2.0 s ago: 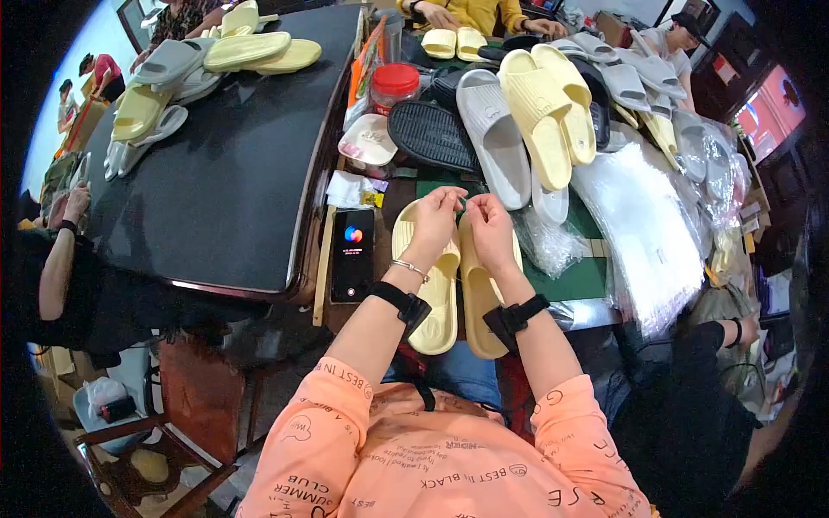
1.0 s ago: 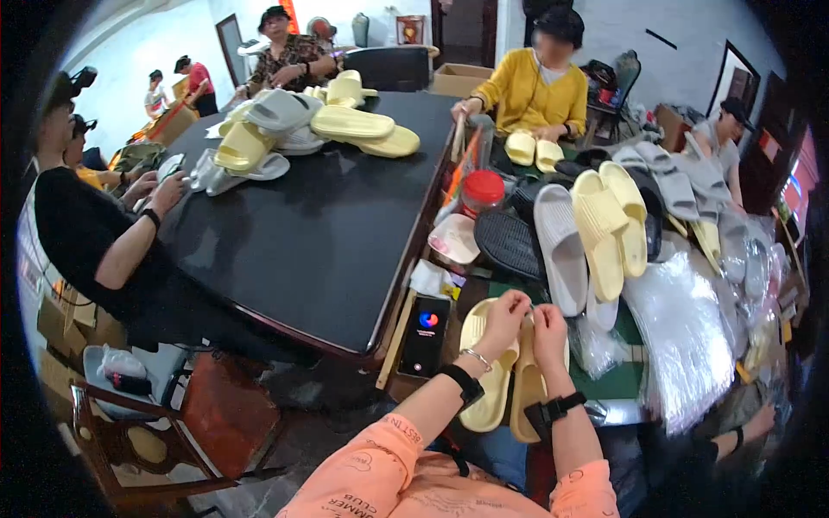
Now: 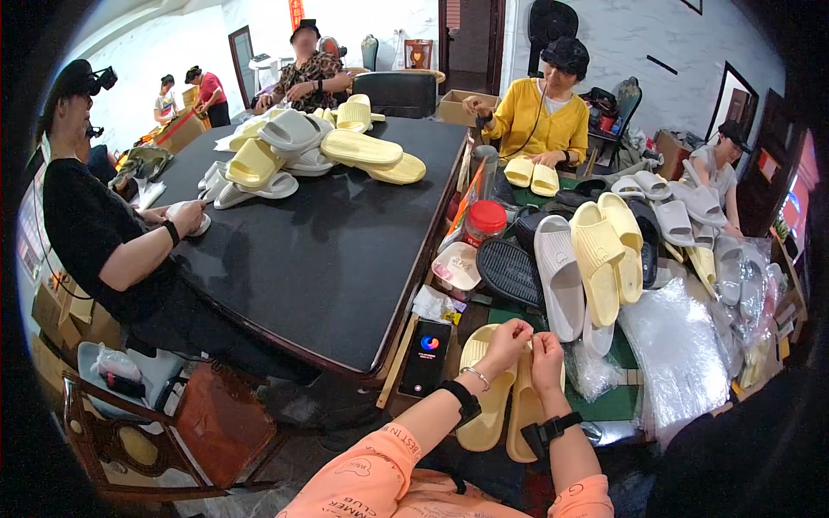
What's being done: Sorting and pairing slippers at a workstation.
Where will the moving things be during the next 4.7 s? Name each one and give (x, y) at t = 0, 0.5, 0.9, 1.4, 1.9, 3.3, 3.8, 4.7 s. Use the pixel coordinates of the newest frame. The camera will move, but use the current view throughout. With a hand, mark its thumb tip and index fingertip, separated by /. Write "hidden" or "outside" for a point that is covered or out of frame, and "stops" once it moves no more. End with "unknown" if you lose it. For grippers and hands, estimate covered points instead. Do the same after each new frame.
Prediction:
pair of yellow slippers: (505, 392) (505, 392) (505, 392) (505, 392) (515, 383) (653, 244) (664, 257) (664, 257)
yellow slipper: (254, 162) (254, 162) (254, 162) (254, 162) (254, 162) (254, 162) (297, 159) (539, 357)
yellow slipper with size sticker: hidden hidden hidden hidden hidden hidden (307, 179) (632, 324)
left hand: (530, 330)/(529, 331) (531, 330)/(528, 331) (533, 333)/(530, 333) (524, 323)/(524, 328) (493, 332)/(493, 318) (326, 219)/(326, 221) (300, 186)/(301, 183) (495, 382)/(508, 379)
right hand: (535, 338)/(534, 341) (535, 336)/(533, 340) (536, 336)/(534, 340) (526, 410)/(533, 400) (498, 407)/(513, 380) (658, 265)/(665, 253) (672, 300)/(676, 284) (584, 370)/(570, 348)

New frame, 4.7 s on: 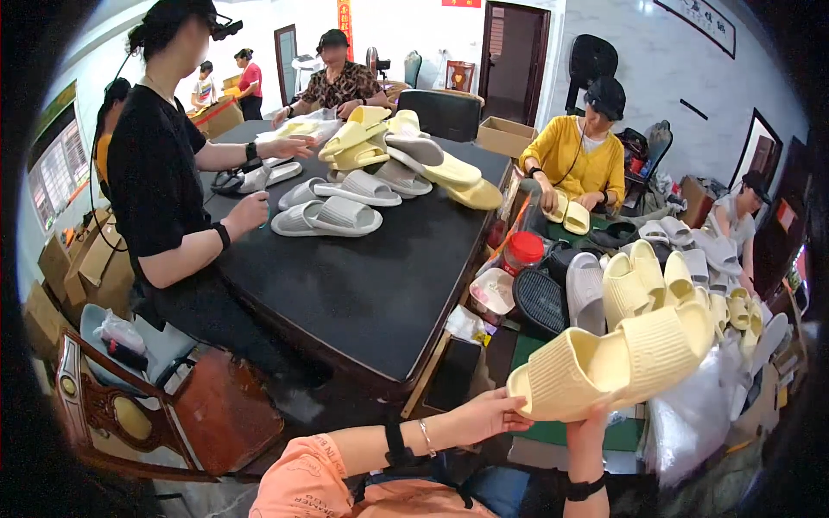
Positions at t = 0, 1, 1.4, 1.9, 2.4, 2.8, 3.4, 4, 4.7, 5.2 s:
yellow slipper: (570, 376) (510, 404) (508, 395) stops
yellow slipper with size sticker: (654, 350) (562, 414) (556, 406) stops
left hand: (523, 398)/(534, 396) (526, 358)/(529, 345) (541, 412)/(529, 389) (544, 410)/(528, 390) (543, 416)/(529, 398) (540, 408)/(525, 390) stops
right hand: (604, 393)/(591, 374) (569, 428)/(580, 417) (572, 417)/(583, 401) (623, 410)/(628, 405) (624, 422)/(625, 421) (634, 417)/(637, 413) (624, 420)/(629, 418) (633, 413)/(634, 411) (632, 410)/(631, 413) (683, 452)/(676, 448)

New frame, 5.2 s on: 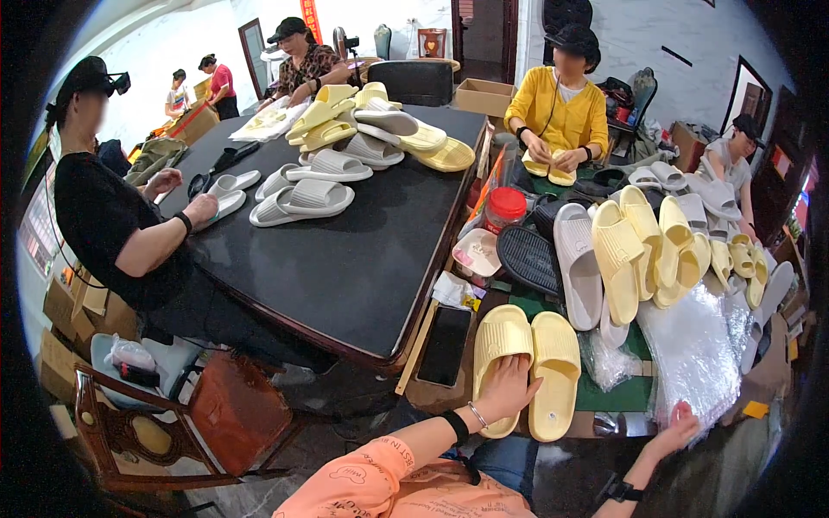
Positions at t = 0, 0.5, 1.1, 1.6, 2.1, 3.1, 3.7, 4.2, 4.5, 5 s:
yellow slipper: (503, 366) (503, 366) (503, 366) (495, 370) (483, 368) (498, 377) stops
thin clear plastic tie: hidden hidden (524, 392) hidden hidden (544, 371) hidden hidden hidden hidden
right hand: (695, 416)/(687, 411) (672, 424)/(666, 425) (531, 401)/(532, 396) (502, 355)/(491, 354) (480, 358)/(473, 354) (552, 404)/(552, 396) (608, 458)/(588, 470) (481, 515)/(476, 509) (503, 499)/(498, 497) (521, 482)/(520, 486)

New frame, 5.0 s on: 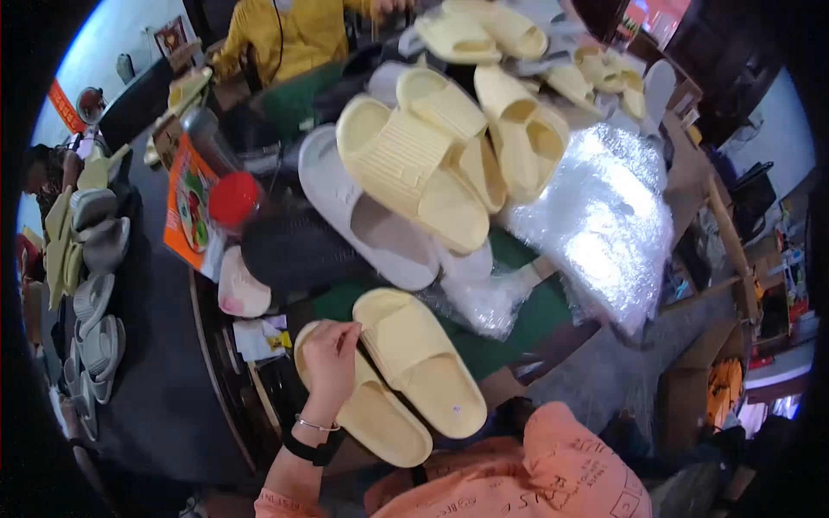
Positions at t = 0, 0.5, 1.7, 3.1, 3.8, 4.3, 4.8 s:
thin clear plastic tie: hidden hidden (330, 319) (332, 326) (328, 324) (345, 328) (351, 325)
left hand: (355, 329)/(352, 328) (348, 329)/(344, 326) (298, 314)/(323, 295) (322, 331)/(325, 323) (324, 328)/(330, 322) (337, 327)/(344, 321) (344, 326)/(352, 326)
right hand: (492, 414)/(495, 413) (529, 403)/(529, 399) (341, 330)/(344, 324) (343, 328)/(347, 330) (339, 329)/(343, 326) (351, 326)/(355, 329) (355, 324)/(359, 330)

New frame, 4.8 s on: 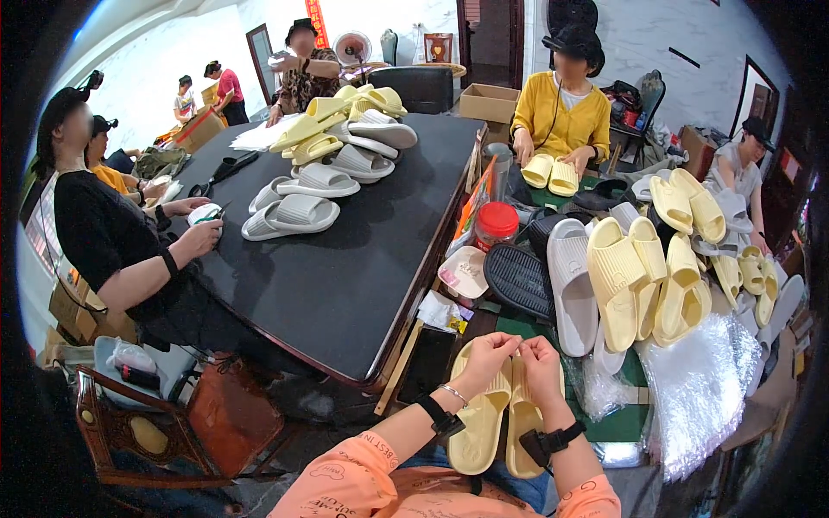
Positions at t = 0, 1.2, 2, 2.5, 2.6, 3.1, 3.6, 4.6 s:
yellow slipper: (478, 408) (478, 408) (478, 408) (574, 368) (659, 327) (703, 302) (707, 308) (707, 308)
yellow slipper with size sticker: (531, 414) (531, 414) (540, 407) (639, 367) (696, 341) (723, 320) (720, 336) (720, 336)
light gray slipper: (291, 216) (291, 216) (291, 216) (291, 216) (291, 216) (291, 216) (305, 212) (391, 271)
light gray slipper: hidden hidden hidden hidden hidden (269, 230) (268, 225) (368, 187)
left hand: (517, 340)/(520, 345) (520, 344)/(523, 347) (509, 336)/(510, 336) (467, 299)/(476, 284) (453, 297)/(462, 286) (362, 262)/(365, 254) (317, 222)/(321, 231) (378, 320)/(379, 280)
right hand: (523, 345)/(523, 350) (525, 346)/(526, 352) (502, 438)/(505, 419) (592, 408)/(596, 391) (663, 361)/(669, 344) (699, 324)/(712, 313) (696, 386)/(697, 379) (556, 387)/(561, 350)

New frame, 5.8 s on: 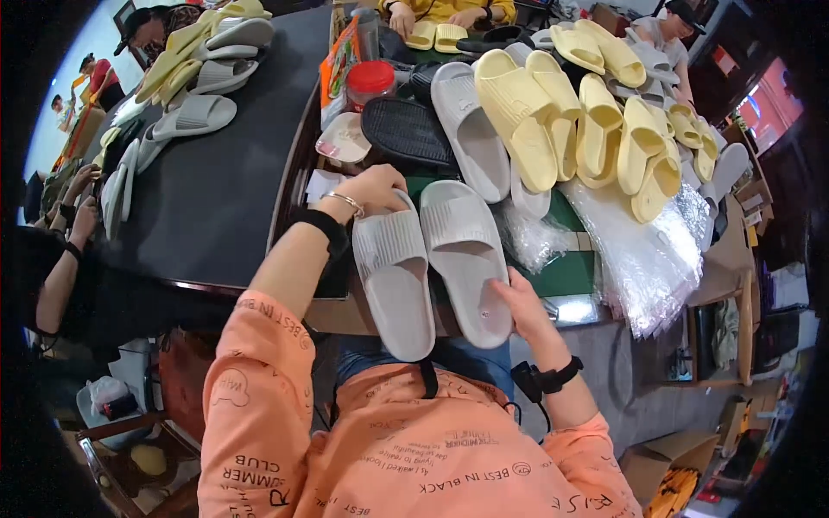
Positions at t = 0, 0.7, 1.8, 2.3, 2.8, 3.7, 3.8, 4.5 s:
light gray slipper: (465, 262) (411, 247) stops
left hand: (403, 212)/(401, 195) (444, 298)/(449, 264) (444, 290)/(437, 251) (444, 291)/(438, 254) (436, 289)/(434, 255) (382, 192)/(382, 197) (391, 195)/(388, 201) (409, 202)/(398, 206)
right hand: (492, 284)/(488, 271) (560, 264)/(562, 261) (578, 273)/(576, 276) (665, 293)/(653, 284) (542, 282)/(542, 282) (418, 291)/(412, 303) (413, 277)/(405, 284) (400, 253)/(391, 255)

